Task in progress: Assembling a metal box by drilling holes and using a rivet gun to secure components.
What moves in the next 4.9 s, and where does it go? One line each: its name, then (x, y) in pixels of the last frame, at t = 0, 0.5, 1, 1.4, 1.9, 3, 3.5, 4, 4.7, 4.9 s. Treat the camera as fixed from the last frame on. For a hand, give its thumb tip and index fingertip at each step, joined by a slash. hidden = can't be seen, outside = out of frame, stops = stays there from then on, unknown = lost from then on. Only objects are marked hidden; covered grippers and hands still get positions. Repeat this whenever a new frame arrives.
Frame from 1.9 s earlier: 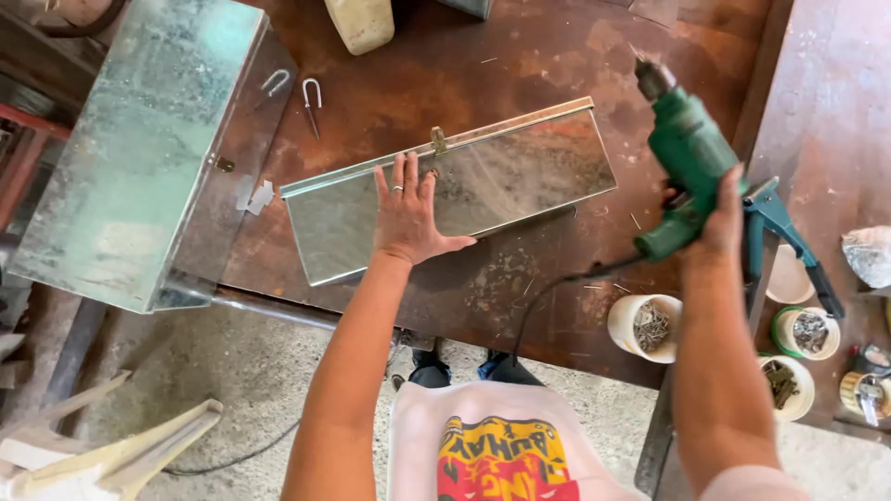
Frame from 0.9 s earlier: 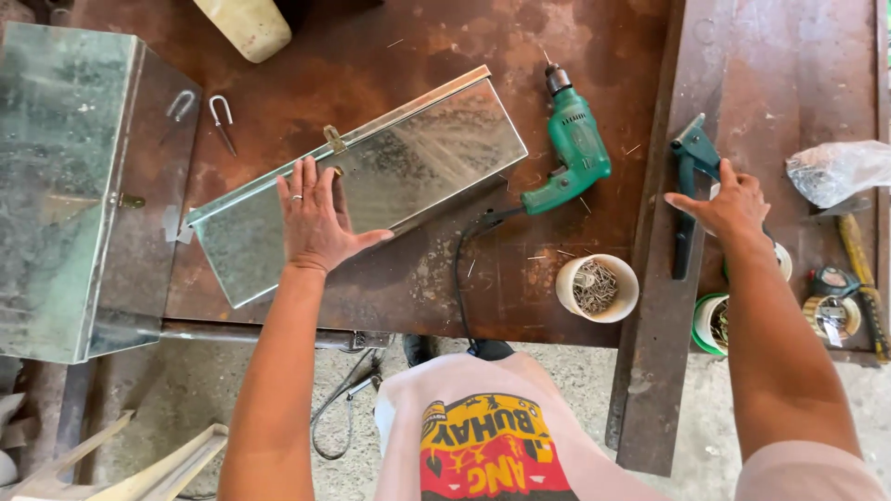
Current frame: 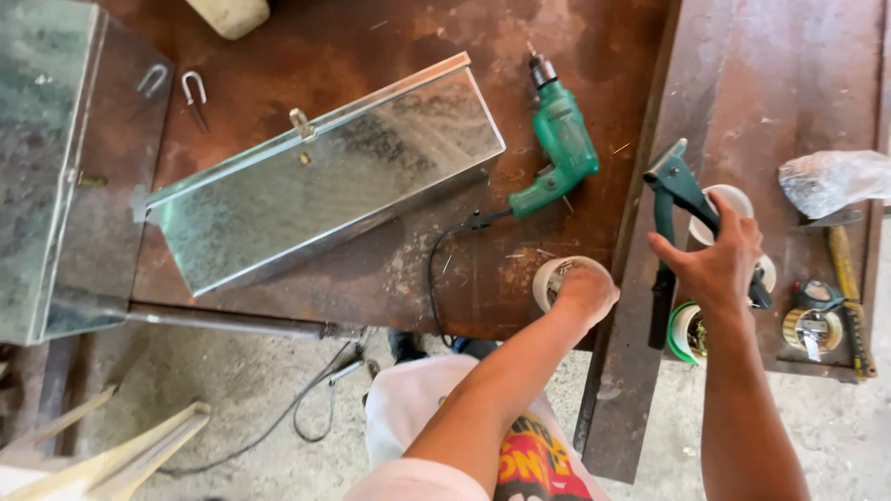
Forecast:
teal hand rivet gun: (685, 209) (672, 198) (489, 246) (393, 291) (372, 316) (339, 351) (376, 275) (355, 217) (349, 195) (346, 189)
small blind rivet: hidden hidden (413, 209) (350, 218) (357, 224) (358, 265) (382, 167) (358, 157) hidden hidden
left hand: (600, 292)/(597, 291) (605, 277)/(599, 287) (397, 206)/(395, 208) (333, 218)/(338, 222) (351, 237)/(335, 215) (336, 278)/(340, 251) (364, 148)/(383, 171) (349, 163)/(348, 156) stops
right hand: (657, 240)/(712, 193) (668, 229)/(709, 182) (591, 235)/(513, 220) (458, 257)/(446, 273) (443, 257)/(440, 279) (449, 328)/(423, 318) (459, 232)/(420, 243) (414, 191)/(415, 214) (388, 183)/(408, 188) (388, 178)/(410, 178)

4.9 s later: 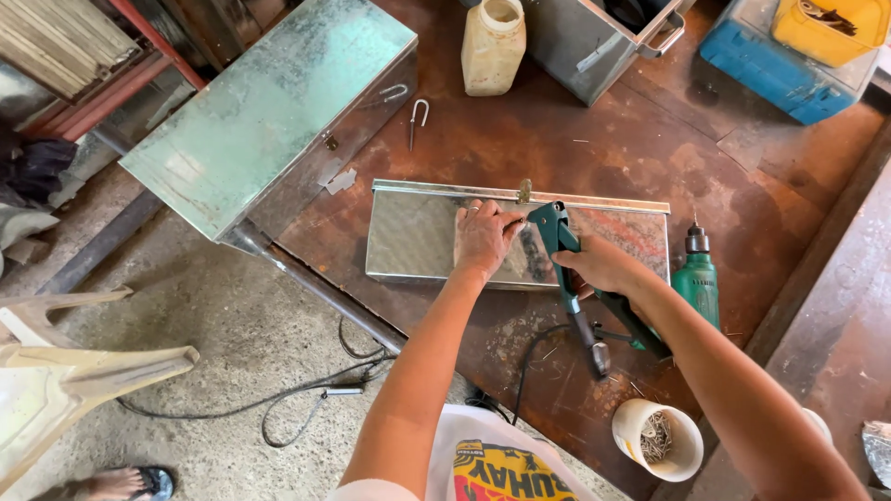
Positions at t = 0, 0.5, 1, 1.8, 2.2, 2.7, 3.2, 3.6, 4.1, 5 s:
teal hand rivet gun: (565, 259) (563, 252) (553, 260) (550, 268) (547, 267) (549, 269) (610, 288) (786, 366) (793, 359) (793, 359)
left hand: (523, 226)/(523, 219) (522, 226)/(523, 219) (523, 228)/(523, 218) (524, 231)/(523, 222) (524, 231)/(523, 220) (524, 234)/(517, 217) (523, 231)/(518, 221) (514, 220)/(512, 218) (516, 219)/(513, 217) (509, 268)/(511, 183)
right hand: (559, 258)/(566, 264) (556, 254)/(569, 263) (540, 265)/(546, 279) (534, 273)/(541, 281) (525, 274)/(536, 286) (525, 271)/(540, 285) (580, 292)/(583, 306) (767, 346)/(787, 383) (747, 337)/(831, 358) (541, 290)/(549, 186)

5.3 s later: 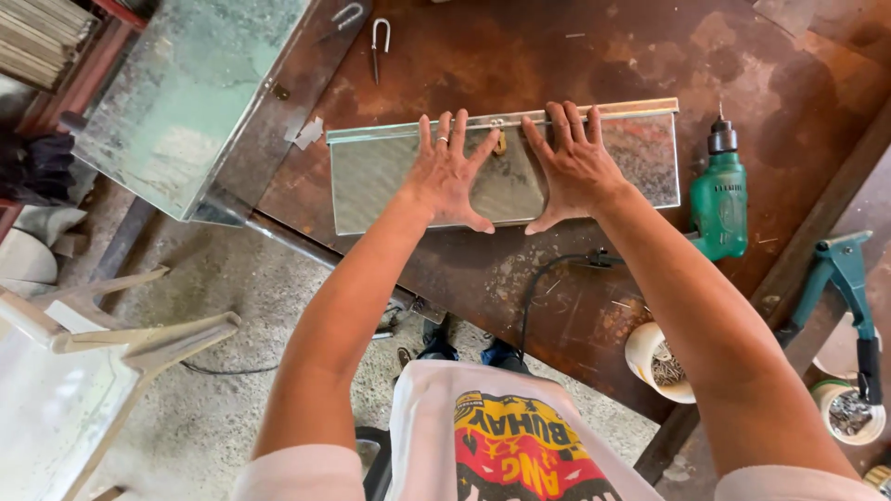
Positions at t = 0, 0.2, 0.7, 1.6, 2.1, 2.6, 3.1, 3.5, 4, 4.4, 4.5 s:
left hand: (485, 241)/(493, 131) (489, 236)/(495, 136) (486, 230)/(490, 130) (502, 227)/(482, 118) (487, 238)/(492, 137) (491, 237)/(491, 142) (495, 233)/(488, 139) (499, 132)/(497, 129) (495, 140)/(477, 109) (498, 226)/(493, 126) (495, 242)/(498, 135)
right hand: (533, 240)/(524, 121) (533, 242)/(511, 127) (528, 231)/(501, 127) (522, 236)/(496, 132) (520, 243)/(504, 135) (552, 237)/(525, 126) (505, 156)/(503, 125) (508, 127)/(504, 113) (502, 158)/(505, 119) (507, 164)/(508, 119) (504, 169)/(509, 124)

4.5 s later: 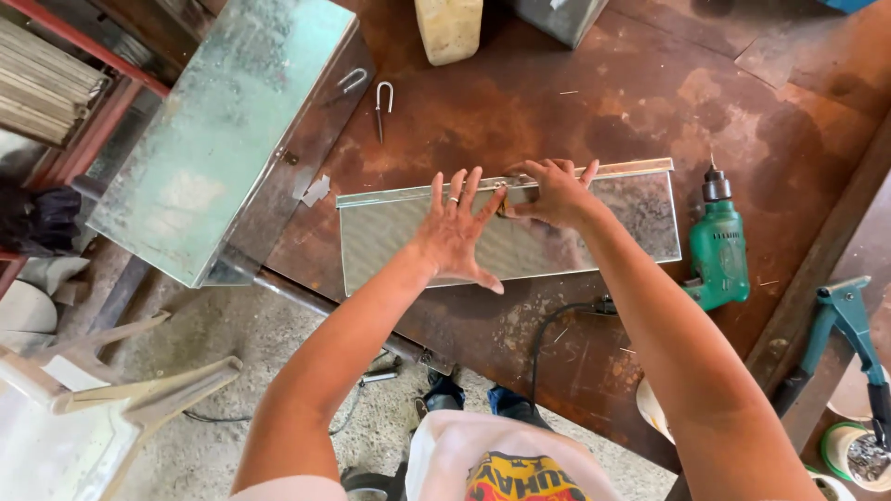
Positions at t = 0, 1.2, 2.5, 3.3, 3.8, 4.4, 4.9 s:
green electric drill: (718, 253) (730, 255) (580, 183) (572, 181) stops
left hand: (499, 292)/(501, 188) (483, 187)/(479, 184) (506, 219)/(508, 214) (506, 220)/(505, 214) (507, 217)/(508, 212) (508, 217)/(509, 212) (507, 216)/(521, 203)
right hand: (507, 218)/(510, 174) (734, 283)/(731, 276) (580, 210)/(640, 185) (577, 210)/(641, 165) (576, 210)/(643, 168) (579, 211)/(645, 167) (576, 212)/(634, 162)

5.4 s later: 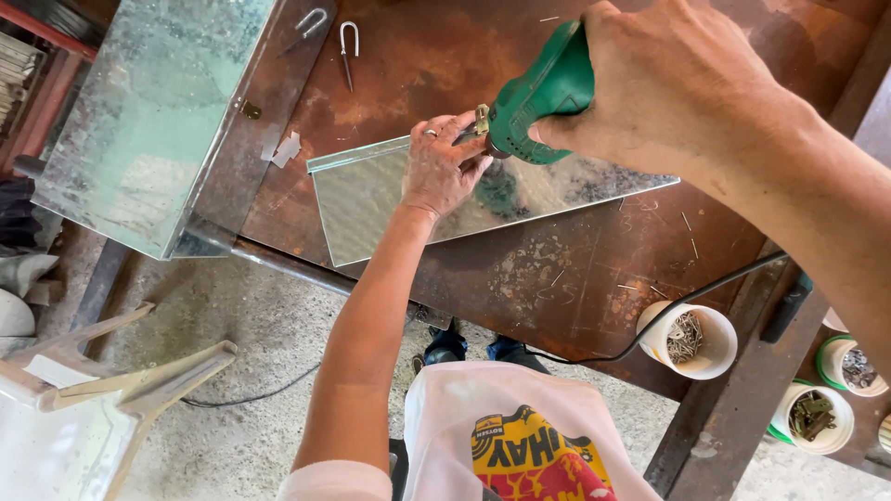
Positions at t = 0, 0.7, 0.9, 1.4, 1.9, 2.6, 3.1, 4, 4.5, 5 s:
green electric drill: (550, 97) (522, 105) (533, 102) (575, 92) (600, 160) (621, 217) (615, 189) (572, 111) (533, 102) (620, 245)
left hand: (485, 155)/(498, 140) (468, 139)/(479, 117) (471, 140)/(482, 118) (491, 158)/(489, 121) (500, 214)/(469, 110) (489, 167)/(472, 134) (481, 153)/(485, 144) (480, 156)/(484, 146) (475, 156)/(474, 156) (504, 166)/(554, 186)
right hand: (555, 127)/(600, 39) (541, 149)/(579, 82) (550, 141)/(585, 74) (579, 130)/(614, 73) (595, 200)/(634, 160) (626, 262)/(659, 205) (621, 231)/(660, 179) (572, 143)/(618, 92) (539, 140)/(596, 103) (629, 294)/(653, 242)

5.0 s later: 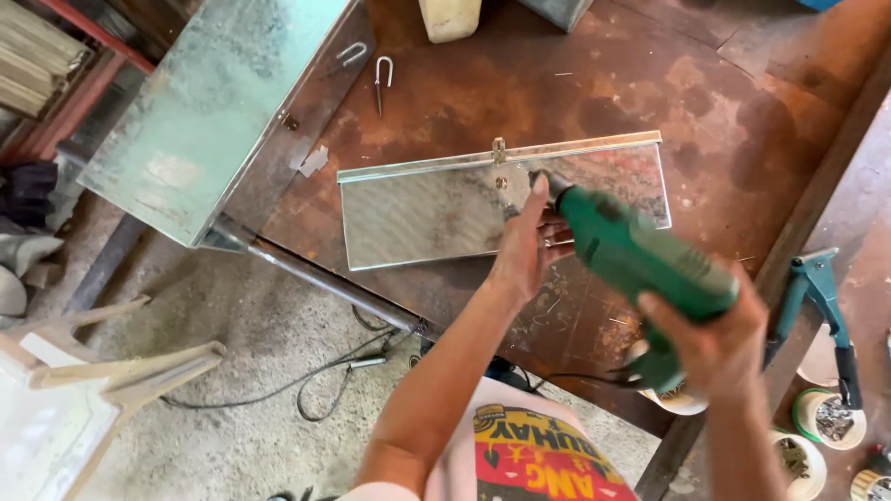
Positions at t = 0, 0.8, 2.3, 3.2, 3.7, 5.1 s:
green electric drill: (640, 262) (623, 357) (628, 178) (567, 127) (566, 124) (598, 134)
left hand: (539, 183)/(578, 209) (602, 259)/(623, 250) (505, 176)/(506, 168) (503, 178)/(504, 172) (501, 178)/(502, 175) (489, 164)/(481, 152)
right hand: (645, 306)/(670, 262) (641, 408)/(645, 368) (627, 199)/(641, 183) (572, 146)/(609, 129) (569, 144)/(607, 127) (601, 147)/(625, 126)

